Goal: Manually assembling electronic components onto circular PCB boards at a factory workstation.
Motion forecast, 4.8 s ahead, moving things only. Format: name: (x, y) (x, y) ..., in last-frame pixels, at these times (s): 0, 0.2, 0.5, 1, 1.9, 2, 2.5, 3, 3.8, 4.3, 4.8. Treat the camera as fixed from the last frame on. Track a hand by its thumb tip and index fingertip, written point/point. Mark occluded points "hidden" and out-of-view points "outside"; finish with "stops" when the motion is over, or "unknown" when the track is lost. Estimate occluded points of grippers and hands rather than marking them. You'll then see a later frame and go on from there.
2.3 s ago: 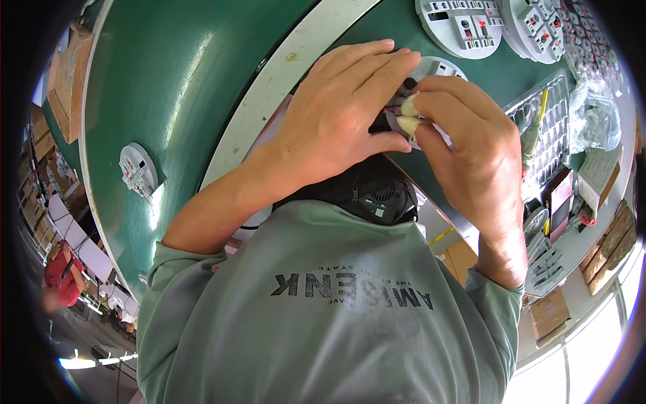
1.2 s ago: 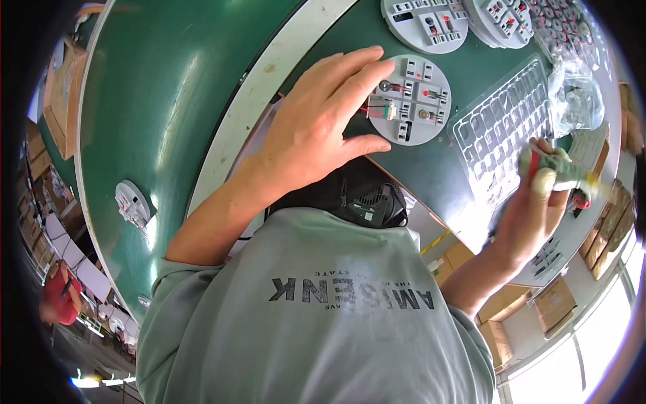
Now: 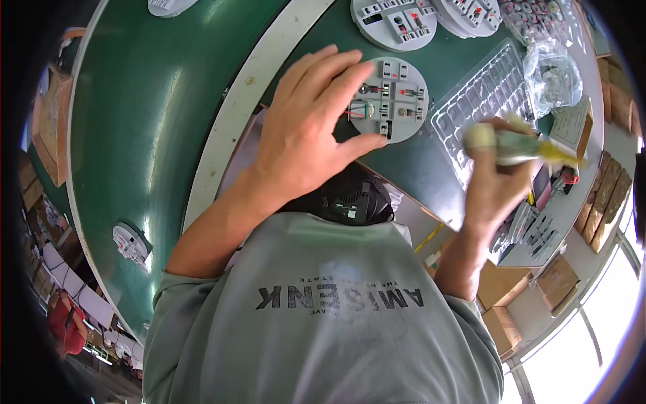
round grey socket housing: (387, 100) (393, 78) (405, 49) (417, 51) (399, 51) (414, 56) (438, 93) (301, 18) (317, 28) (317, 30) (312, 32)
taped screwdriver with yellow shaft: (520, 147) (503, 111) (491, 67) stops
small green circuit board with wires: (364, 110) hidden hidden hidden hidden hidden hidden (329, 55) (337, 69) (332, 75) (328, 76)
left hand: (370, 132)/(379, 71) (398, 109)/(399, 85) (433, 77)/(422, 72) (427, 63)/(413, 58) (396, 72)/(408, 60) (401, 74)/(416, 56) (398, 90)/(396, 64) outside/(262, 50) (291, 7)/(289, 40) (285, 11)/(285, 45) (287, 15)/(282, 50)
right hand: (469, 123)/(495, 109) (470, 124)/(493, 114) (413, 95)/(456, 46) (381, 74)/(431, 35) (376, 66)/(425, 28) (385, 68)/(438, 25) (438, 119)/(450, 40) (430, 81)/(444, 48) (424, 75)/(425, 59) (421, 77)/(420, 61) (421, 76)/(419, 60)

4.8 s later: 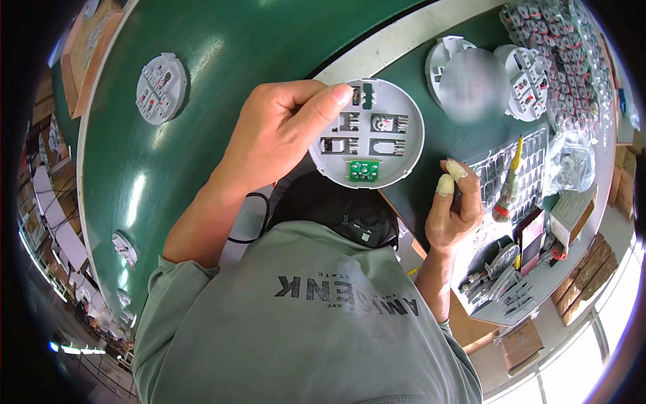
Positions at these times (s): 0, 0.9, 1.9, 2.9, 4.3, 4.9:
round grey socket housing: (366, 133) (254, 107) stops
round grey socket housing: (161, 88) (179, 84) (435, 151) (435, 158) (431, 154) (441, 149)
small green circuit board with wires: (363, 171) (264, 128) stops
small green circuit board with wires: hidden hidden hidden hidden (564, 35) (544, 154)
left hand: (348, 95)/(329, 124) (161, 61)/(161, 60) (404, 143)/(410, 117) (412, 219)/(411, 223) (405, 183)/(423, 141) (410, 173)/(438, 103)
right hand: (443, 180)/(448, 165) (448, 176)/(460, 161) (559, 138)/(559, 132) (412, 236)/(422, 227) (574, 44)/(577, 33) (545, 154)/(555, 144)

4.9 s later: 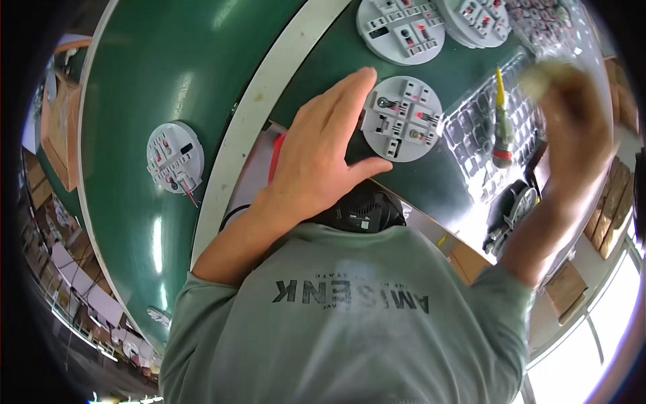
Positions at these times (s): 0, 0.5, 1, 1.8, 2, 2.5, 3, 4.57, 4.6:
round grey socket housing: (401, 118) (398, 106) (402, 108) (383, 91) (379, 87) (382, 86) (382, 76) (329, 66) (329, 55)
taped screwdriver with yellow shaft: (503, 122) (503, 122) (503, 122) (446, 132) (457, 131) (509, 116) (473, 114) stops
small green circuit board with wires: (535, 81) (375, 128) (372, 109) (372, 109) (372, 109) (372, 109) hidden (369, 56) (369, 55)
left hand: (380, 158)/(371, 66) (369, 151)/(371, 75) (385, 149)/(374, 73) (382, 136)/(358, 64) (376, 130)/(351, 57) (382, 127)/(368, 63) (389, 93)/(382, 83) (323, 82)/(328, 62) (329, 61)/(328, 43)
right hand: (535, 79)/(542, 63) (387, 144)/(378, 125) (510, 136)/(534, 119) (396, 127)/(426, 100) (410, 116)/(442, 95) (466, 115)/(489, 103) (375, 112)/(400, 57) (532, 50)/(535, 49) (534, 55)/(537, 53)

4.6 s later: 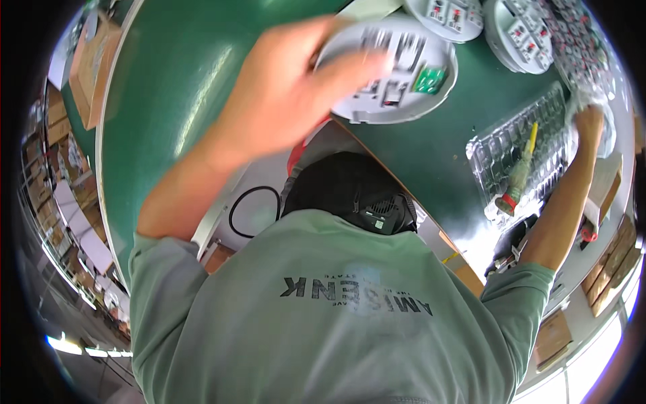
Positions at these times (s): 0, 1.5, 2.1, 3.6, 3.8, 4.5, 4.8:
round grey socket housing: (386, 71) (366, 116) (364, 121) (182, 79) stops
round grey socket housing: hidden hidden hidden outside (340, 17) (409, 103) (416, 97)
small green circuit board with wires: (429, 80) (386, 147) (383, 155) hidden hidden (162, 91) (162, 91)
left hand: (385, 80)/(387, 56) (392, 73)/(389, 82) (399, 74)/(375, 93) outside outside (399, 136)/(398, 69) (402, 133)/(404, 70)
right hand: (579, 111)/(583, 110) (593, 110)/(593, 109) (594, 113)/(597, 116) (584, 119)/(580, 116) (590, 171)/(586, 163) (419, 134)/(419, 119) (427, 120)/(429, 108)

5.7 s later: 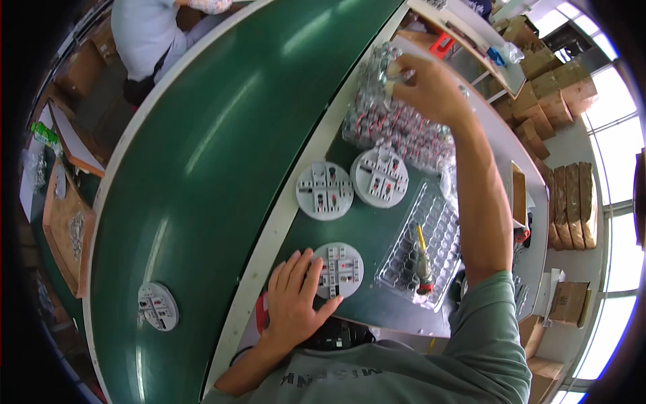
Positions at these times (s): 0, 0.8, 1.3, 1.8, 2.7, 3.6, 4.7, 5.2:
round grey socket housing: (336, 270) (333, 253) (333, 253) (333, 251) (331, 237) (337, 217) (338, 220) (339, 244)
taped screwdriver with yellow shaft: (424, 263) (424, 263) (424, 263) (424, 263) (455, 230) (382, 231) (391, 205) (391, 205)
small green circuit board with wires: (390, 79) (343, 310) (323, 269) (324, 267) (318, 248) (318, 248) hidden hidden
left hand: (335, 296)/(317, 259) (338, 319)/(336, 299) (315, 282)/(299, 249) (319, 284)/(313, 243) (317, 260)/(311, 233) (328, 248)/(320, 203) (332, 236)/(336, 213) (322, 252)/(318, 239)
right hand: (389, 87)/(395, 71) (351, 325)/(353, 316) (332, 280)/(332, 272) (336, 274)/(327, 265) (456, 227)/(459, 205) (356, 234)/(372, 215) (464, 143)/(459, 136) (452, 128)/(457, 125)

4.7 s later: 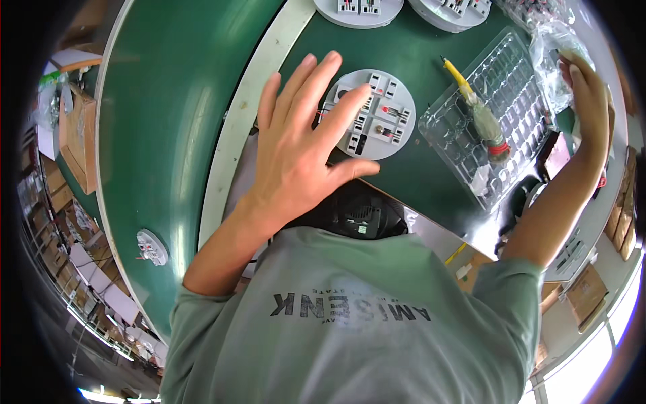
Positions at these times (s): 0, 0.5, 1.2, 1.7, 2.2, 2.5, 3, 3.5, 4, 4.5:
round grey socket housing: (370, 114) (361, 164) (331, 108) (316, 107) (312, 105) (308, 105) (309, 100) (144, 61) (129, 71) (129, 71)
small green circuit board with wires: hidden hidden (333, 144) (318, 143) (313, 142) (311, 143) (312, 138) hidden hidden hidden
left hand: (359, 139)/(367, 104) (332, 171)/(328, 148) (309, 75)/(298, 109) (296, 70)/(296, 104) (293, 67)/(281, 107) (291, 69)/(267, 113) (295, 70)/(272, 111) (160, 87)/(146, 86) outside outside
right hand: (569, 62)/(563, 49) (548, 35)/(553, 36) (557, 36)/(561, 37) (560, 35)/(563, 36) (556, 35)/(560, 37) (561, 35)/(566, 35) (559, 35)/(562, 39) (542, 49)/(540, 51) (544, 51)/(542, 57) (553, 53)/(557, 55)

